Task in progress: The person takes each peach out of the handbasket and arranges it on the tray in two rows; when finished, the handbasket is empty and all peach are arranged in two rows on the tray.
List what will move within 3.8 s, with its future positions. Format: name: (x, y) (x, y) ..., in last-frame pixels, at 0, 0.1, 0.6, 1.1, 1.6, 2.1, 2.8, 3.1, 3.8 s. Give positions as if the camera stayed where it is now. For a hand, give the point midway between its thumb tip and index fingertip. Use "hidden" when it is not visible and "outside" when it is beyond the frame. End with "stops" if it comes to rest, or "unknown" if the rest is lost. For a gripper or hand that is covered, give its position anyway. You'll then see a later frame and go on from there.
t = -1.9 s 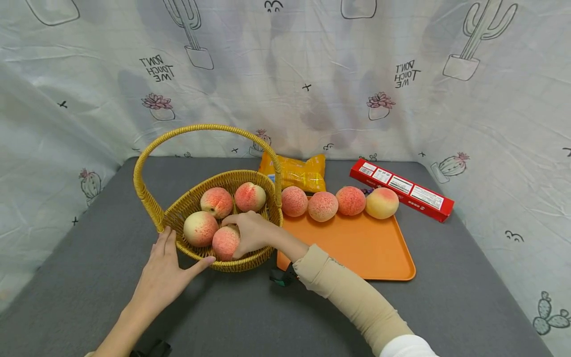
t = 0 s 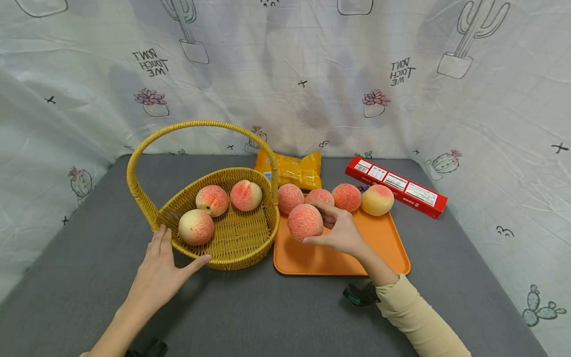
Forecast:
pink peach: (305, 223) (305, 224) (297, 235) (295, 237) (298, 240) (293, 240) stops
right hand: (303, 222) (303, 224) (294, 236) (291, 236) (295, 241) (292, 241) (293, 232) (285, 211) (221, 210)

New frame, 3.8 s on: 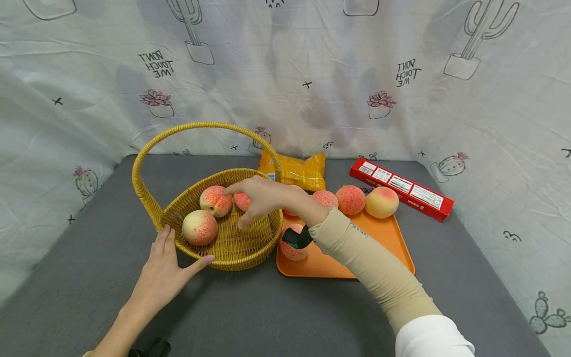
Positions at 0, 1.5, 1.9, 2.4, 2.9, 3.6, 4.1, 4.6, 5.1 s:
pink peach: (200, 228) (201, 228) (205, 227) (222, 215) (269, 212) (331, 222) (330, 240) stops
right hand: (224, 211) (189, 226) (202, 230) (216, 217) (267, 213) (333, 221) (328, 243) stops

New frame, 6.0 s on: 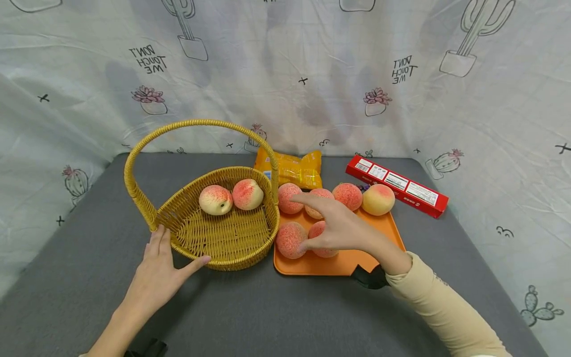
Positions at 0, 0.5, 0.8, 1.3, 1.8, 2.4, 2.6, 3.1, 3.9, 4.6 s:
pink peach: (216, 199) (216, 199) (216, 199) (216, 201) (213, 205) (215, 210) (214, 210) (209, 204) (286, 204) (346, 221)
right hand: (291, 226) (226, 215) (212, 203) (205, 194) (202, 200) (208, 211) (207, 214) (204, 202) (286, 203) (345, 220)

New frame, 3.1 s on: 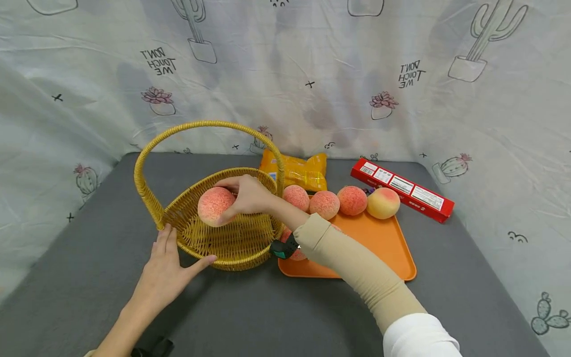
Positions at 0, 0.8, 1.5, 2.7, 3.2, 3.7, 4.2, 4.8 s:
pink peach: (217, 206) (293, 208) (351, 226) (364, 242) stops
right hand: (211, 204) (292, 206) (350, 224) (365, 239) (363, 241) (362, 243) (363, 228) (316, 218)

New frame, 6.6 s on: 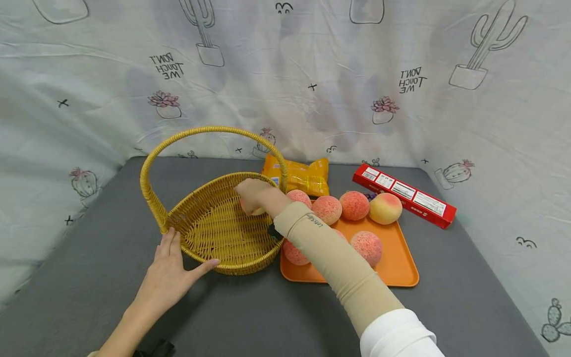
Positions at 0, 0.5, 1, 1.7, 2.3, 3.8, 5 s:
pink and yellow peach: (254, 201) (254, 203) (253, 203) (226, 199) (254, 215) (396, 219) (399, 246)
right hand: (239, 203) (249, 207) (248, 204) (219, 196) (253, 212) (402, 219) (401, 243)

